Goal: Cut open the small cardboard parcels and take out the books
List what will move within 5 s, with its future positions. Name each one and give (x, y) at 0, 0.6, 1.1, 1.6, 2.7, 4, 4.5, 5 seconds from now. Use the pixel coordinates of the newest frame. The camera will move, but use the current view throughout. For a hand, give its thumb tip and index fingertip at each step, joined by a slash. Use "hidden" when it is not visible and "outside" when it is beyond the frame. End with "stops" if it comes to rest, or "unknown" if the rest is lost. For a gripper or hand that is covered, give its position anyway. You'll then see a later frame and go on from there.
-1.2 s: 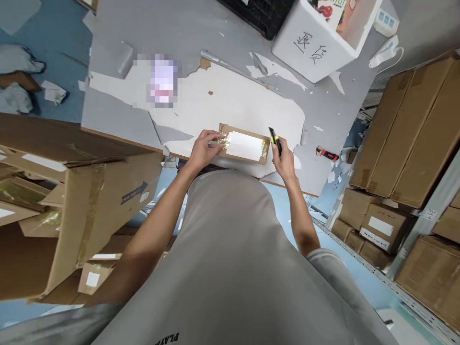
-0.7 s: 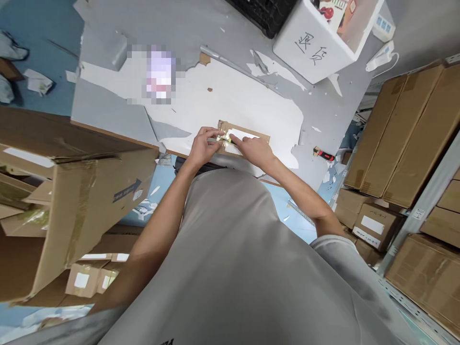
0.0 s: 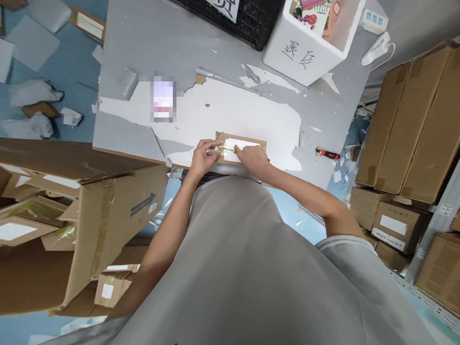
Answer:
small taped cardboard parcel: (241, 149) (241, 151) (235, 152) (240, 153) (240, 153) (250, 151) (254, 152) (254, 151)
black and yellow utility knife: (248, 154) (282, 158) (285, 166) (281, 166) (282, 164) (276, 148) (282, 149) (245, 165)
left hand: (219, 152)/(221, 144) (220, 151)/(222, 144) (215, 148)/(214, 143) (221, 149)/(221, 144) (222, 147)/(222, 144) (233, 155)/(230, 152) (238, 145)/(235, 141) (238, 146)/(234, 141)
right hand: (246, 156)/(237, 147) (275, 159)/(271, 156) (280, 165)/(277, 162) (278, 165)/(272, 162) (280, 165)/(273, 164) (273, 145)/(272, 141) (269, 150)/(277, 139) (242, 165)/(242, 154)

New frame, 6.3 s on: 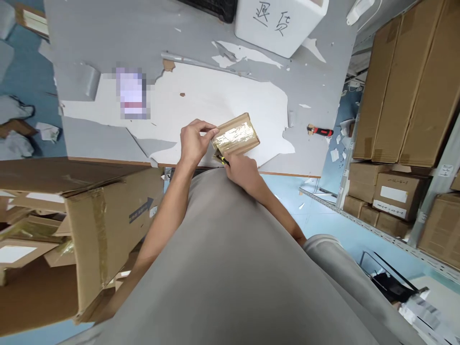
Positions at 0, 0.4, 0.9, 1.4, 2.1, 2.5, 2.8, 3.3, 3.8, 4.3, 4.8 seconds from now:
black and yellow utility knife: (226, 162) (262, 146) (259, 150) (257, 144) (258, 144) (257, 143) (255, 140) (258, 149) (259, 151) (259, 157) (257, 156)
left hand: (217, 131)/(216, 130) (216, 128)/(217, 128) (246, 137)/(249, 128) (246, 140)/(252, 128) (246, 142)/(250, 131) (246, 142)/(251, 129) (246, 142)/(252, 129) (249, 143)/(252, 131) stops
right hand: (228, 161)/(225, 156) (258, 146)/(259, 138) (257, 147)/(252, 146) (257, 145)/(255, 139) (256, 145)/(253, 145) (256, 145)/(253, 143) (255, 142)/(253, 142) (259, 152)/(256, 149) (260, 153)/(257, 151) (260, 160)/(258, 157) (259, 158)/(257, 157)

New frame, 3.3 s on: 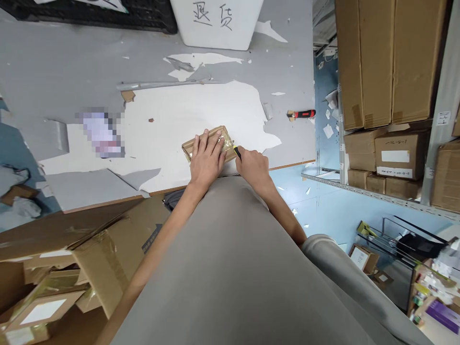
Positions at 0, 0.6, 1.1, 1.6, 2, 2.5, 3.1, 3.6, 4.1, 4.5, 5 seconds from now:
small taped cardboard parcel: (208, 148) (211, 149) (210, 148) (210, 149) (197, 153) (193, 159) (222, 155) (222, 154) (222, 155) (226, 159) (213, 158)
black and yellow utility knife: (239, 153) (240, 155) (242, 161) (240, 160) (249, 152) (228, 150) (218, 160) (215, 161) (237, 158) (263, 158) (262, 155)
left hand: (227, 151)/(228, 137) (229, 151)/(228, 141) (228, 152)/(229, 139) (227, 152)/(229, 140) (209, 157)/(211, 144) (186, 171)/(177, 161) (205, 165)/(202, 159) (206, 164)/(202, 157) (205, 162)/(200, 157) (207, 163)/(205, 159) (188, 160)/(185, 157)
right hand: (240, 156)/(238, 154) (241, 157)/(240, 155) (243, 164)/(242, 161) (243, 162)/(241, 161) (246, 155)/(244, 152) (222, 143)/(223, 149) (218, 162)/(215, 156) (216, 161)/(214, 159) (228, 159)/(229, 162) (260, 159)/(254, 159) (254, 156)/(252, 155)

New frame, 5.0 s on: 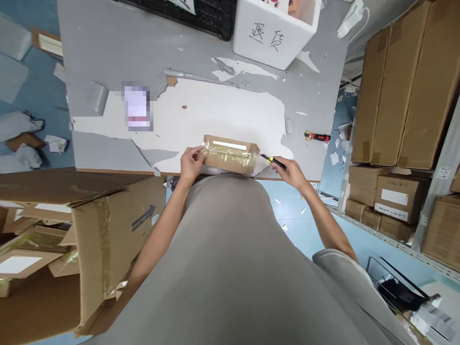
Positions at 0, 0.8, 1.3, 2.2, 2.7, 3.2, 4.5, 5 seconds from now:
small taped cardboard parcel: (230, 155) (240, 141) (243, 144) (244, 142) (245, 143) (247, 146) (230, 146) (230, 151)
black and yellow utility knife: (277, 164) (256, 143) (248, 154) (235, 156) (235, 158) (235, 162) (260, 160) (255, 160)
left hand: (208, 151)/(205, 148) (219, 139)/(214, 125) (225, 135)/(222, 133) (230, 135)/(224, 134) (231, 136)/(228, 138) (231, 137)/(226, 140) (249, 148)/(253, 143) (250, 151)/(253, 144)
right hand: (270, 162)/(267, 161) (257, 144)/(253, 137) (245, 155)/(245, 145) (231, 160)/(235, 154) (234, 164)/(235, 164) (238, 167)/(235, 165) (256, 156)/(252, 153) (255, 163)/(254, 157)

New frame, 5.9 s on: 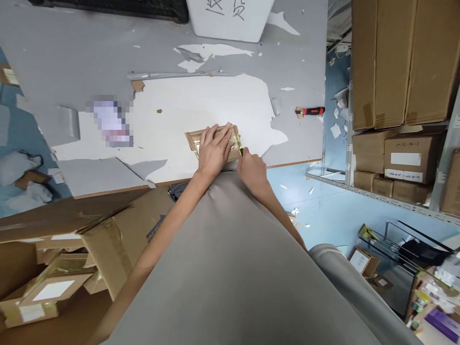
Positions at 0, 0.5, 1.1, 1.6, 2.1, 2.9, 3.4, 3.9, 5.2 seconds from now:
small taped cardboard parcel: (213, 145) (213, 146) (213, 143) (212, 145) (212, 141) (203, 156) (222, 148) (225, 146) (214, 146)
black and yellow utility knife: (241, 152) (243, 156) (244, 159) (240, 156) (240, 149) (239, 150) (248, 139) (223, 149) (261, 144)
left hand: (234, 142)/(236, 130) (233, 143)/(236, 130) (234, 142)/(234, 126) (233, 143)/(234, 127) (232, 143)/(232, 129) (178, 163)/(182, 149) (205, 156)/(200, 144) (204, 155)/(199, 143) (194, 150)/(186, 142)
right hand: (245, 160)/(243, 157) (246, 162)/(245, 159) (242, 153)/(236, 154) (244, 164)/(244, 151) (240, 155)/(239, 149) (232, 140)/(235, 146) (244, 142)/(240, 134) (222, 151)/(213, 149) (229, 141)/(225, 134)

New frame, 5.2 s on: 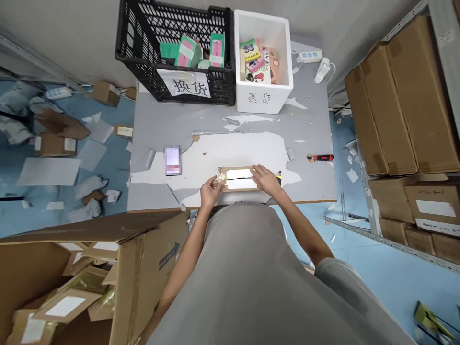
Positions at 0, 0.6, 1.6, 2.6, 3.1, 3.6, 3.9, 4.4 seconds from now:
small taped cardboard parcel: (239, 179) (242, 182) (243, 184) (240, 191) stops
translucent plastic bag: hidden (246, 186) (252, 185) (240, 171) (231, 173) (216, 162) (210, 168) (217, 181)
small blue illustrated book: hidden hidden hidden hidden hidden (199, 158) (207, 164) (265, 189)
left hand: (224, 181)/(219, 175) (222, 194)/(221, 195) (246, 187)/(243, 188) (226, 179)/(224, 187) (211, 176)/(212, 169) (193, 177)/(179, 164) (193, 184)/(187, 168) (200, 195)/(199, 186)
right hand: (252, 176)/(249, 171) (256, 162)/(255, 165) (260, 174)/(261, 180) (253, 165)/(252, 155) (251, 179)/(249, 170) (241, 183)/(240, 177) (226, 187)/(229, 181) (266, 203)/(268, 205)

